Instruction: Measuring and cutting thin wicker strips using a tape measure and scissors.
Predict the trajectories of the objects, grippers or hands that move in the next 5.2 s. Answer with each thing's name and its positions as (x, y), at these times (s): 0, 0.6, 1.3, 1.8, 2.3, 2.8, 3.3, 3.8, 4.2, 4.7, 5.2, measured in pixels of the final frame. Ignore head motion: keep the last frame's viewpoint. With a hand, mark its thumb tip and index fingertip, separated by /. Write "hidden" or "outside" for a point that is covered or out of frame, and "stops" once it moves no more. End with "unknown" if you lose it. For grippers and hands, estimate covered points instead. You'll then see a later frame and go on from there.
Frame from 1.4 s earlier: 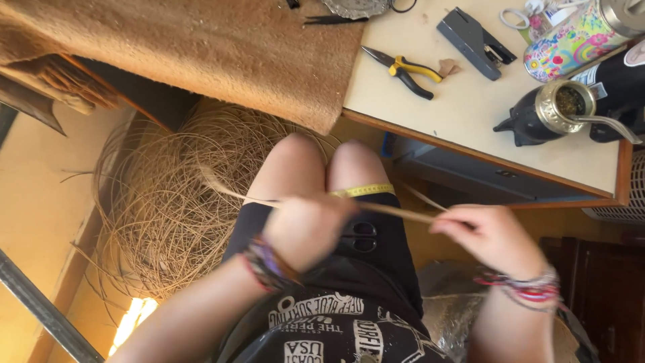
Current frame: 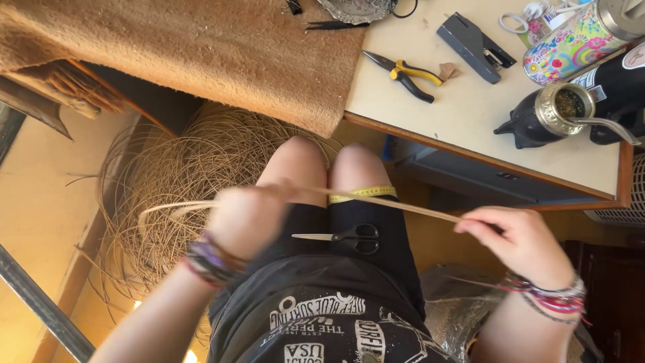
thin tan wicker strips: (333, 193) (326, 190) (307, 188) (336, 207) (344, 226) (343, 214) (328, 201) (341, 196) (317, 180) (310, 173) (342, 222)
black-handled scissors: (345, 238) (345, 238) (345, 238) (345, 238) (345, 238) (345, 238) (345, 238) (345, 238) (340, 239) (365, 228) (373, 220)
left hand: (282, 202)/(285, 200) (292, 201)/(288, 205) (276, 194)/(269, 200) (319, 209)/(313, 210) (370, 236)/(366, 201) (334, 223)/(328, 198) (304, 205)/(290, 211) (351, 199)/(344, 201) (312, 185)/(308, 197) (305, 182)/(302, 184) (349, 227)/(340, 236)
right hand: (463, 226)/(452, 229) (441, 223)/(431, 225) (452, 222)/(447, 222) (415, 221)/(408, 224) (376, 222)/(370, 226) (388, 218)/(385, 221) (416, 210)/(412, 216) (370, 200)/(368, 191) (360, 251)/(353, 231) (366, 259)/(361, 231) (367, 260)/(363, 239)

